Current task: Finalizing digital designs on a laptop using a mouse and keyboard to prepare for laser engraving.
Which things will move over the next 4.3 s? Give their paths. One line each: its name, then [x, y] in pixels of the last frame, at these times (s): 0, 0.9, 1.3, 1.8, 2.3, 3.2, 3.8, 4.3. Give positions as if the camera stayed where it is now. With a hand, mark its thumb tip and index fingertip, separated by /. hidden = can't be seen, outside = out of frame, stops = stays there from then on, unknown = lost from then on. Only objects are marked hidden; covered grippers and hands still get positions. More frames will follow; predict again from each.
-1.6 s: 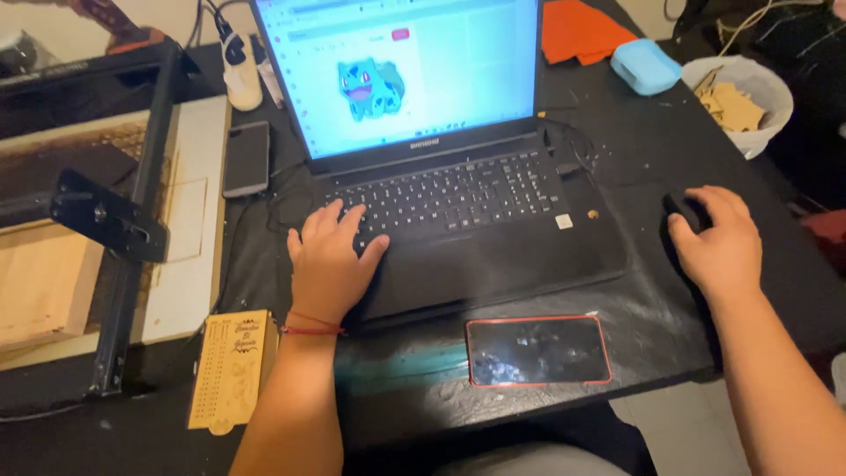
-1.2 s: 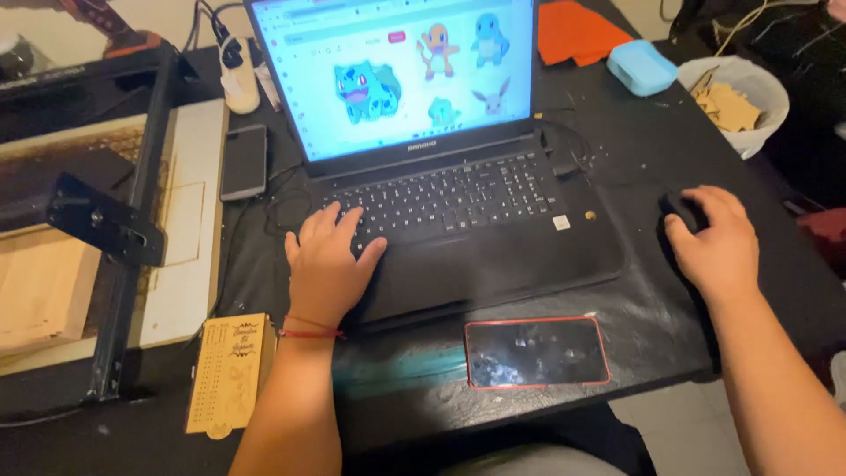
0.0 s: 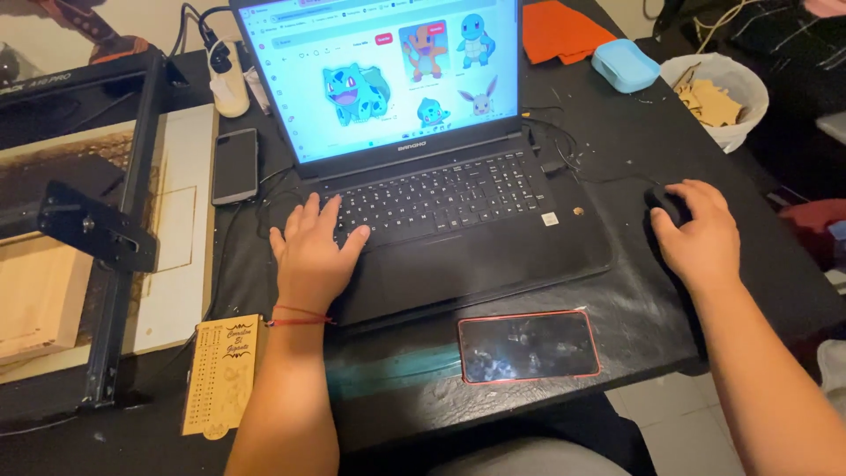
black wired computer mouse: [671, 212] [668, 209] [665, 211] [653, 214] [654, 214] [654, 215] [663, 212] [657, 216]
right hand: [658, 213]/[666, 192] [655, 208]/[662, 189] [651, 210]/[657, 190] [645, 219]/[645, 193] [646, 219]/[646, 190] [647, 220]/[645, 194] [652, 220]/[657, 189] [649, 220]/[649, 196]

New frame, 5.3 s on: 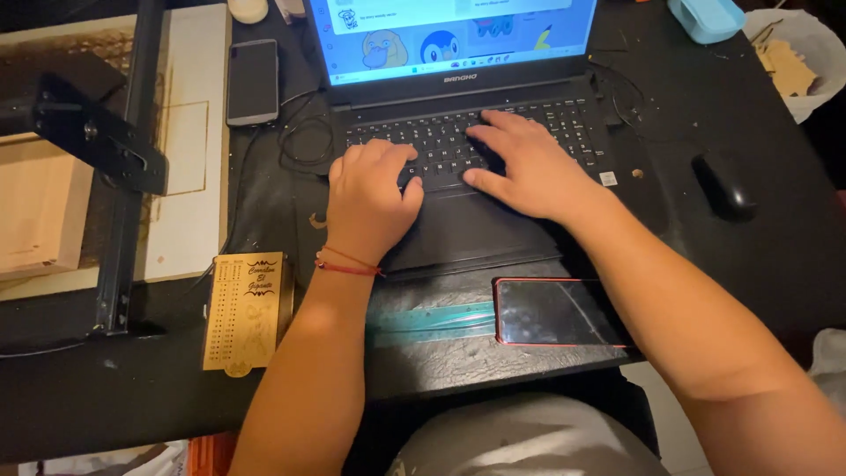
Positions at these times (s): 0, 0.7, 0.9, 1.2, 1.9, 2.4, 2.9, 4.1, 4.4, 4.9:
left hand: [416, 179]/[410, 157] [445, 189]/[439, 167] [444, 191]/[439, 164] [436, 181]/[421, 154] [425, 178]/[407, 154] [425, 179]/[408, 154] [424, 179]/[409, 153] [420, 179]/[409, 154] [420, 180]/[410, 153] [403, 180]/[405, 162]
right hand: [466, 177]/[471, 132] [481, 171]/[482, 133] [481, 169]/[483, 133] [490, 158]/[492, 122] [700, 182]/[714, 152] [707, 183]/[710, 159] [707, 183]/[710, 160] [702, 179]/[715, 153] [637, 180]/[645, 145] [456, 186]/[469, 138]

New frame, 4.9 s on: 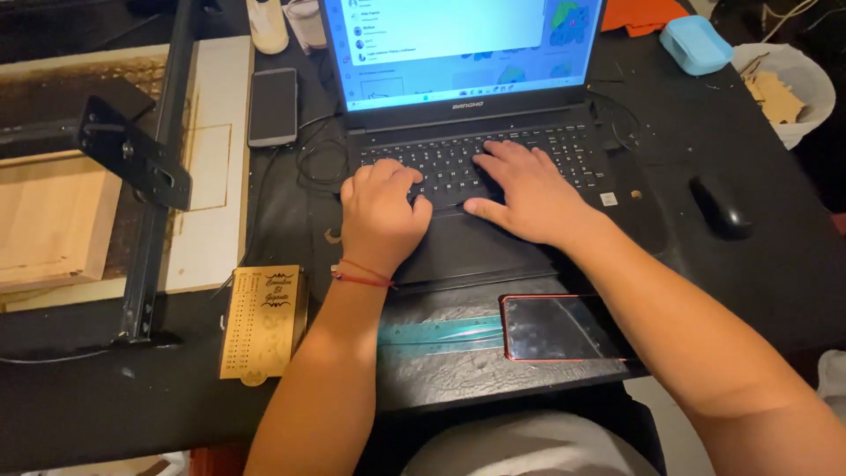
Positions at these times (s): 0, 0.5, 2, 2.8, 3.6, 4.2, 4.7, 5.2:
black wired computer mouse: [722, 206] [722, 206] [714, 177] [719, 199] [730, 199] stops
right hand: [465, 205]/[476, 160] [454, 229]/[457, 188] [694, 172]/[705, 148] [706, 201]/[709, 180] [714, 196]/[719, 180] [711, 200]/[722, 176] stops

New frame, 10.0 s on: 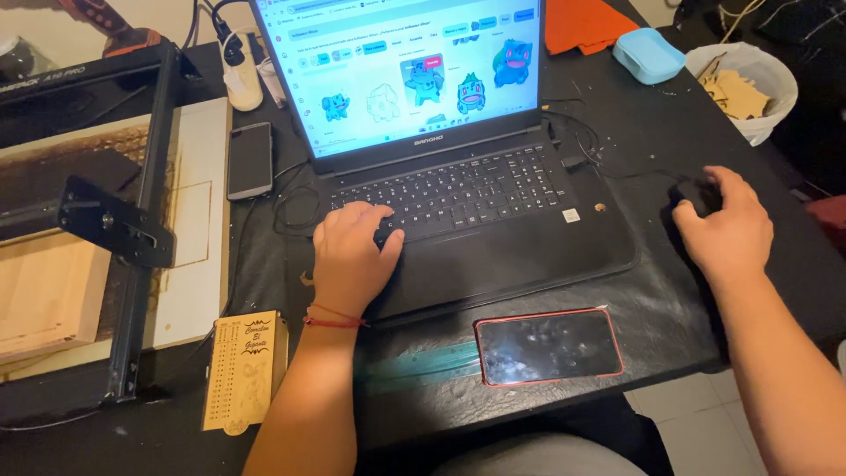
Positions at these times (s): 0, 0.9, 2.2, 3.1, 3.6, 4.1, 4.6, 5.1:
right hand: [688, 205]/[703, 172] [686, 208]/[702, 181] [677, 208]/[686, 183] [676, 206]/[689, 180] [679, 207]/[690, 179] [684, 211]/[695, 187] [681, 209]/[696, 175] [688, 209]/[707, 183]

